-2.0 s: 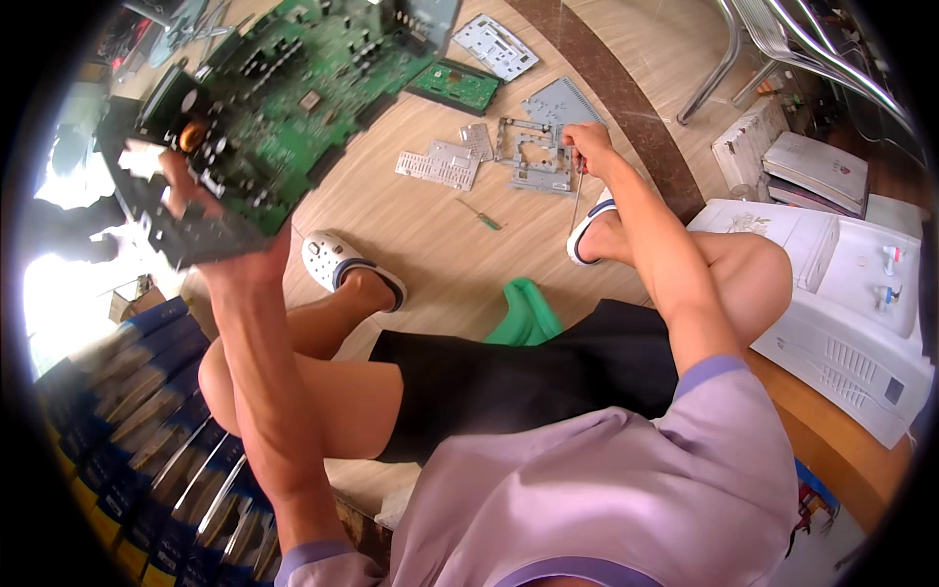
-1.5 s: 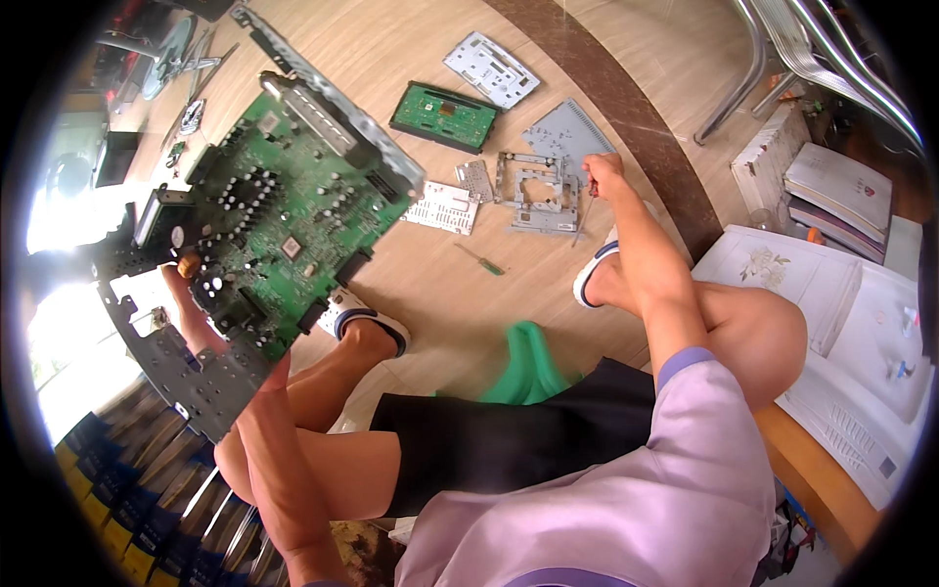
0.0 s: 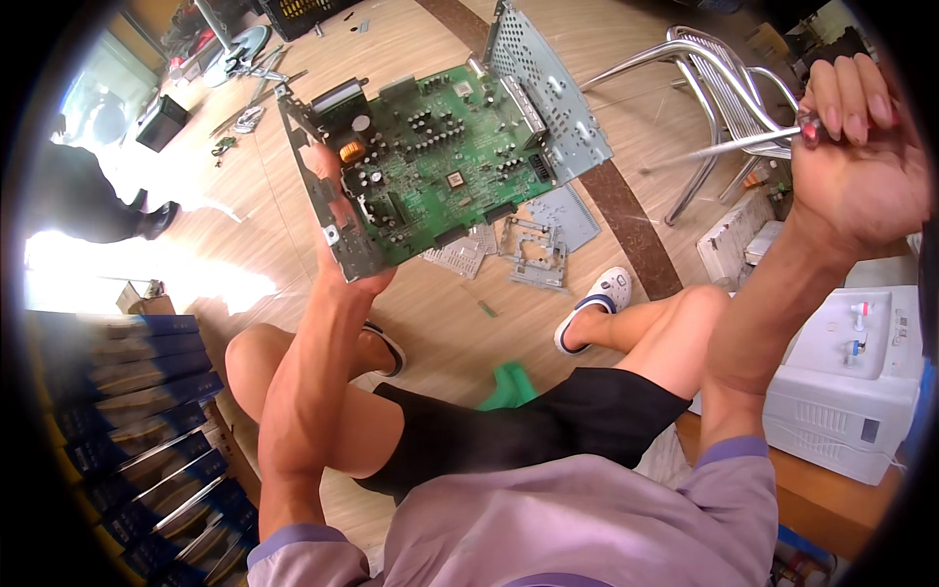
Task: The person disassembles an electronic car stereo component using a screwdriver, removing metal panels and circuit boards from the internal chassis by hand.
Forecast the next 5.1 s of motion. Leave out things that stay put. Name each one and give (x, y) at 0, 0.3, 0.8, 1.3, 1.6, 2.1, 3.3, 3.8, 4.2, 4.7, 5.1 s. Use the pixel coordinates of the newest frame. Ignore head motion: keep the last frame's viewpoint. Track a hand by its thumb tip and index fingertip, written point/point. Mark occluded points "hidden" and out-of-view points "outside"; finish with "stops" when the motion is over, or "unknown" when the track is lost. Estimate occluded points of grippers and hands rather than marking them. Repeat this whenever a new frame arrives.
metal stereo chassis with green circuit board: (437, 158) (453, 162) (457, 159) (456, 155) (447, 156) (446, 158) (450, 150) (455, 148) (447, 151) stops
red-handled screwdriver: (792, 132) (683, 137) (691, 142) (680, 142) (658, 137) (648, 138) (650, 139) (637, 111) (633, 113) (628, 114) (636, 107)
left hand: (310, 142)/(379, 120) (328, 141)/(403, 123) (328, 137)/(403, 117) (326, 140)/(398, 116) (317, 140)/(393, 116) (308, 146)/(394, 116) (318, 135)/(394, 115) (322, 136)/(402, 118) (311, 139)/(394, 115) (304, 139)/(386, 117) (317, 135)/(385, 115)

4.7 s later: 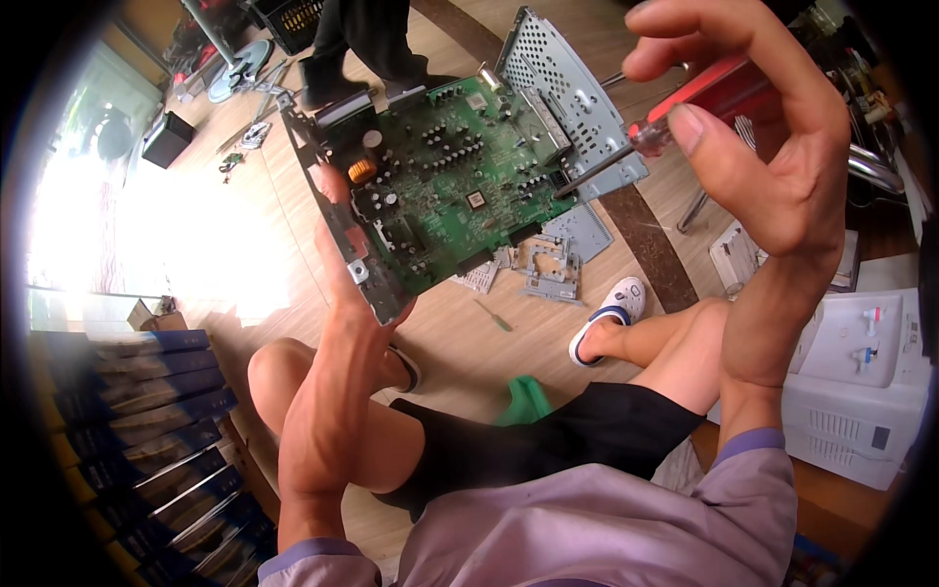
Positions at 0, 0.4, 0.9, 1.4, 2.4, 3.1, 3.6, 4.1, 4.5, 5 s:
red-handled screwdriver: (650, 135) (660, 130) (661, 125) (659, 131) (678, 142) (670, 128) (659, 109) (667, 92) (680, 91) (799, 113)
left hand: (314, 161)/(397, 135) (327, 156)/(396, 133) (332, 154)/(401, 134) (328, 156)/(398, 135) (333, 153)/(405, 123) (323, 160)/(393, 124) stops
right hand: (667, 87)/(661, 25) (665, 85)/(661, 14) (675, 92)/(659, 30) (674, 96)/(661, 32) (663, 106)/(663, 38) (681, 86)/(665, 14) (687, 62)/outside (674, 45)/outside (701, 45)/outside unknown

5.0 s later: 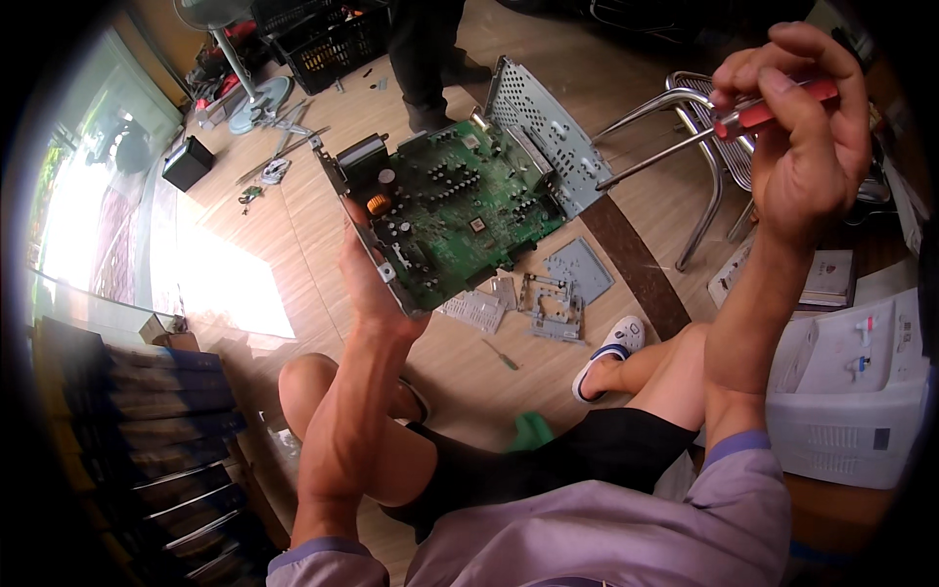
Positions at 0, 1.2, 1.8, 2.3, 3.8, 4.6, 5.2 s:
red-handled screwdriver: (722, 129) hidden hidden hidden (657, 153) (644, 150) (641, 147)
right hand: (771, 94)/(760, 38) (559, 216)/(558, 211) (548, 211)/(542, 206) (546, 211)/(543, 205) (761, 22)/outside (724, 20)/(681, 4) (710, 18)/(667, 9)

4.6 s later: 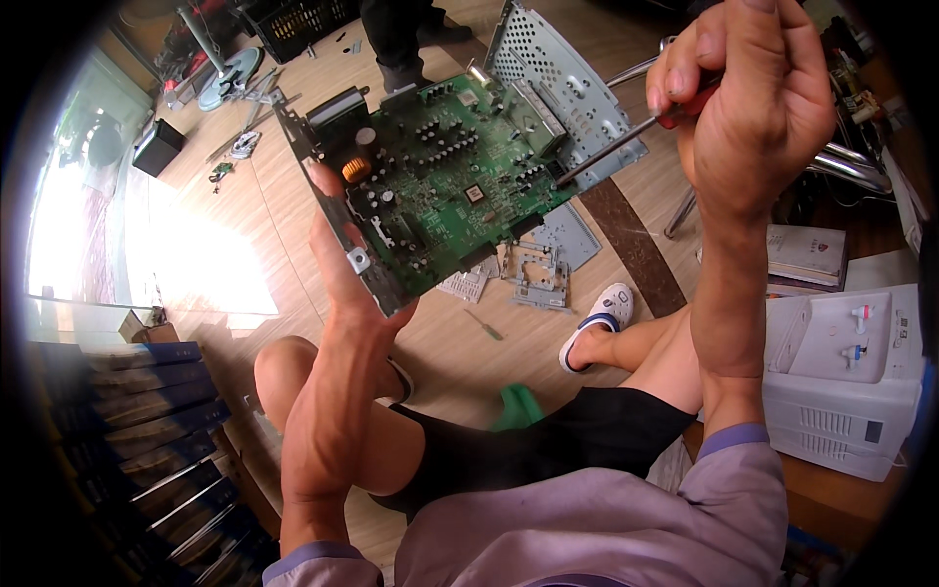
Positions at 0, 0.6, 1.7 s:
red-handled screwdriver: (668, 116) (664, 113) (644, 113)
right hand: outside outside (647, 59)/(648, 4)

